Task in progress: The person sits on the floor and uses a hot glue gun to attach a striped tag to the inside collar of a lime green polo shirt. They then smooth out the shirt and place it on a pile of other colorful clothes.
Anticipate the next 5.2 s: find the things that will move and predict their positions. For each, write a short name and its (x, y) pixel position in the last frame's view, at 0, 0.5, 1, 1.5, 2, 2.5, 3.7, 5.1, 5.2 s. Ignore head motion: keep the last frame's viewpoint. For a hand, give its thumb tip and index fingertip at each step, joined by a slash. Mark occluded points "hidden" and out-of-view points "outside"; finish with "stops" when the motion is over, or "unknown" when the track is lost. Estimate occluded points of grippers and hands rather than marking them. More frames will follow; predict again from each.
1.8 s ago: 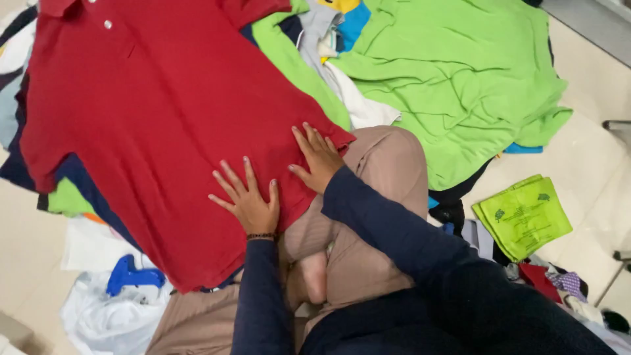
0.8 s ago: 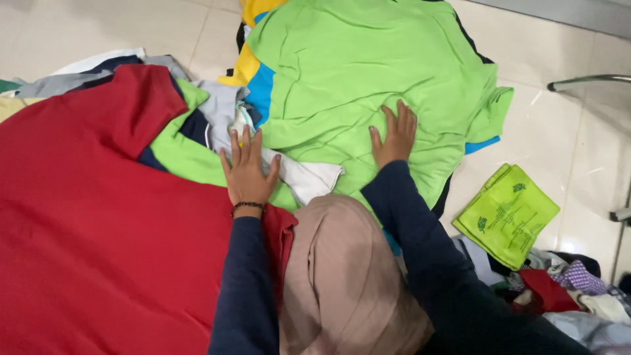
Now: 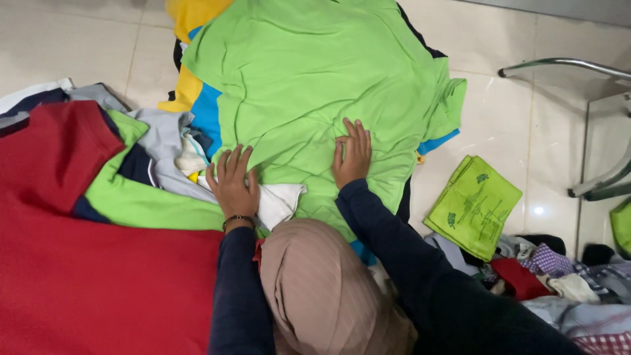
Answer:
lime green polo shirt: (320, 91) (320, 91) (324, 95) (321, 92) (306, 113) (308, 121) (292, 126) (219, 262) (219, 261)
left hand: (255, 165)/(252, 146) (258, 163)/(253, 162) (246, 161)/(244, 164) (241, 170)/(240, 170) (241, 180)/(245, 192) (277, 159)/(263, 161) (273, 156)/(261, 158) outside outside
right hand: (336, 141)/(336, 141) (336, 141)/(338, 130) (342, 139)/(342, 139) (351, 143)/(347, 142) (307, 182)/(301, 182) (338, 139)/(357, 121) (336, 148)/(339, 149) outside outside

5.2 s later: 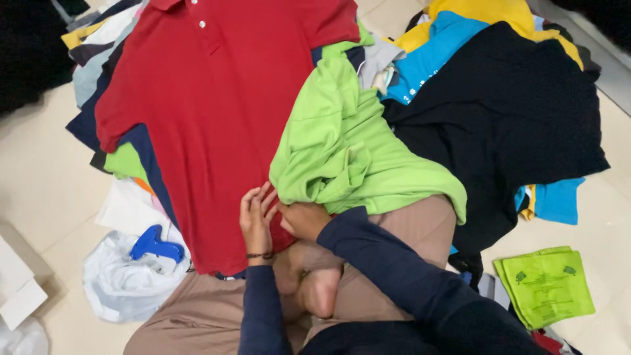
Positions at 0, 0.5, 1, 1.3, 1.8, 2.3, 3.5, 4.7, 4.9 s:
lime green polo shirt: (345, 153) (341, 159) (318, 163) (298, 165) (307, 166) (300, 171) (296, 163) (301, 162) (302, 163)
left hand: (254, 198)/(258, 191) (245, 188)/(240, 182) (254, 221)/(234, 205) (245, 229)/(203, 202) (237, 231)/(208, 213) (245, 230)/(226, 214) (248, 216)/(246, 206) (258, 207)/(253, 211) (256, 207)/(252, 211)
right hand: (284, 215)/(281, 204) (289, 230)/(292, 224) (344, 187)/(351, 163) (344, 161)/(345, 141) (288, 240)/(277, 223) (297, 188)/(290, 165) (257, 219)/(262, 200) (264, 208)/(266, 202) (264, 205)/(265, 199)

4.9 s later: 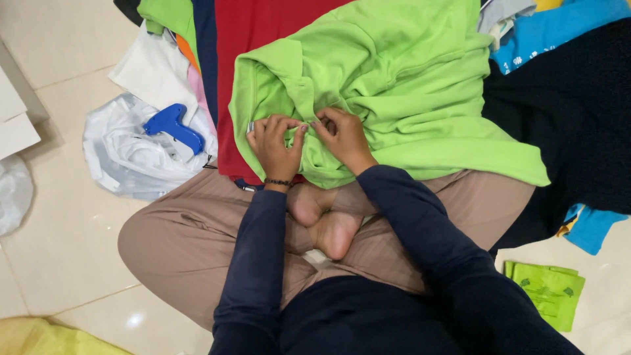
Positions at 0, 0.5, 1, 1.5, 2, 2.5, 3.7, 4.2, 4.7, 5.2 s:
lime green polo shirt: (375, 94) (371, 94) (373, 94) (374, 90) (383, 88) (378, 107) (338, 139) (352, 142) (356, 136) (349, 136)
left hand: (307, 123)/(300, 126) (304, 125)/(302, 125) (302, 126)/(300, 125) (298, 128)/(290, 110) (347, 155)/(320, 116) (305, 145)/(306, 141) (248, 140)/(248, 132) (266, 145)/(231, 111) (251, 140)/(215, 106) (313, 143)/(306, 122)
right hand: (314, 125)/(317, 119) (316, 130)/(316, 125) (321, 115)/(324, 111) (348, 94)/(352, 82) (366, 104)/(372, 79) (355, 137)/(357, 119) (424, 101)/(434, 82) (395, 87)/(391, 55) (426, 85)/(416, 65) (357, 107)/(350, 82)

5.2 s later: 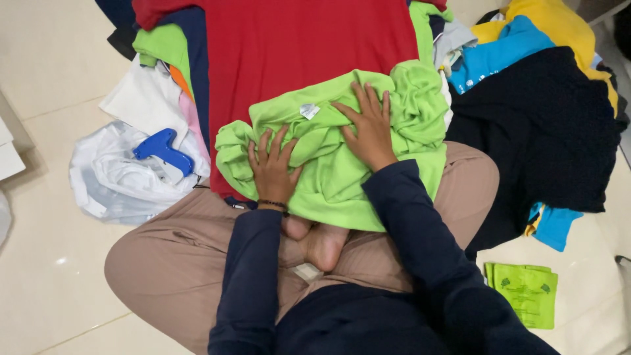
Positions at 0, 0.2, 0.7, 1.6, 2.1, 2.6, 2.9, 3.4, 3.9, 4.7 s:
lime green polo shirt: (335, 153) (336, 154) (335, 151) (334, 142) (318, 159) (316, 156) (319, 162) (319, 165) (340, 182) (334, 179)
left hand: (302, 160)/(295, 141) (299, 167)/(290, 153) (263, 147)/(264, 129) (289, 107)/(281, 101) (282, 111)/(277, 101) (269, 131)/(264, 124) (271, 145)/(264, 142) (266, 153)/(260, 148) (276, 181)/(271, 172) (267, 178)/(267, 173)
right hand: (341, 127)/(333, 104) (347, 119)/(346, 105) (379, 86)/(370, 69) (379, 64)/(376, 62) (316, 95)/(320, 91) (325, 100)/(329, 97) (325, 110)/(329, 108) (325, 114)/(327, 112) (327, 150)/(335, 146) (320, 155)/(320, 149)

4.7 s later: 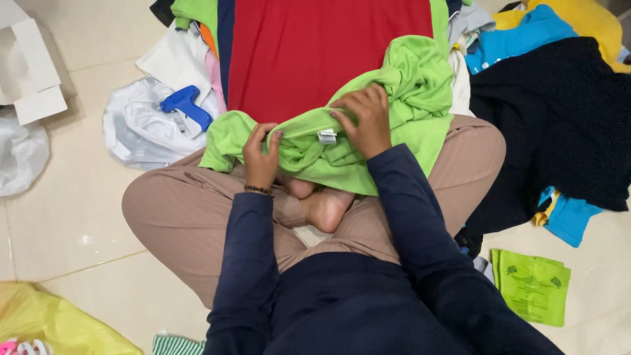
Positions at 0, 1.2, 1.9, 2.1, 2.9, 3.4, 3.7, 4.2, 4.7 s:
lime green polo shirt: (343, 138) (340, 135) (343, 135) (361, 121) (344, 129) (343, 129) (358, 120) (350, 124) (347, 123)
left hand: (279, 131)/(280, 127) (277, 136)/(288, 118) (275, 128)/(283, 131) (306, 147)/(294, 121) (277, 145)/(273, 122) (276, 144)/(273, 137) (312, 140)/(308, 135) (292, 132)/(296, 126) (292, 131)/(296, 123)
right hand: (332, 112)/(332, 106) (326, 116)/(324, 112) (326, 118)/(324, 115) (307, 133)/(307, 130) (350, 100)/(347, 95) (342, 108)/(346, 104) (312, 133)/(314, 126) (329, 133)/(334, 121) (330, 125)/(327, 110)

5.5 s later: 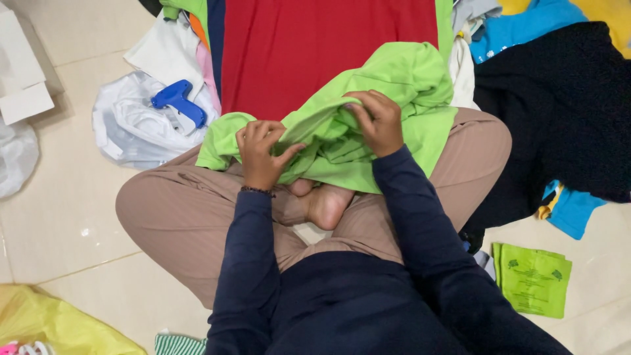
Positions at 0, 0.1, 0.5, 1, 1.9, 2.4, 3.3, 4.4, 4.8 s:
lime green polo shirt: (340, 123) (339, 123) (339, 123) (340, 122) (335, 124) (353, 120) (335, 130) stops
left hand: (302, 142)/(288, 135) (293, 139)/(283, 131) (273, 131)/(273, 125) (282, 145)/(288, 124) (271, 136)/(268, 126) (267, 138)/(266, 135) (169, 155)/(169, 144) (159, 151)/(151, 145) (155, 151)/(139, 144)
right hand: (349, 104)/(344, 99) (364, 95)/(357, 90) (366, 90)/(372, 61) (348, 90)/(350, 86) (346, 79)/(347, 68) (282, 132)/(270, 112) (198, 159)/(187, 138) (150, 146)/(131, 137) (159, 148)/(135, 134)

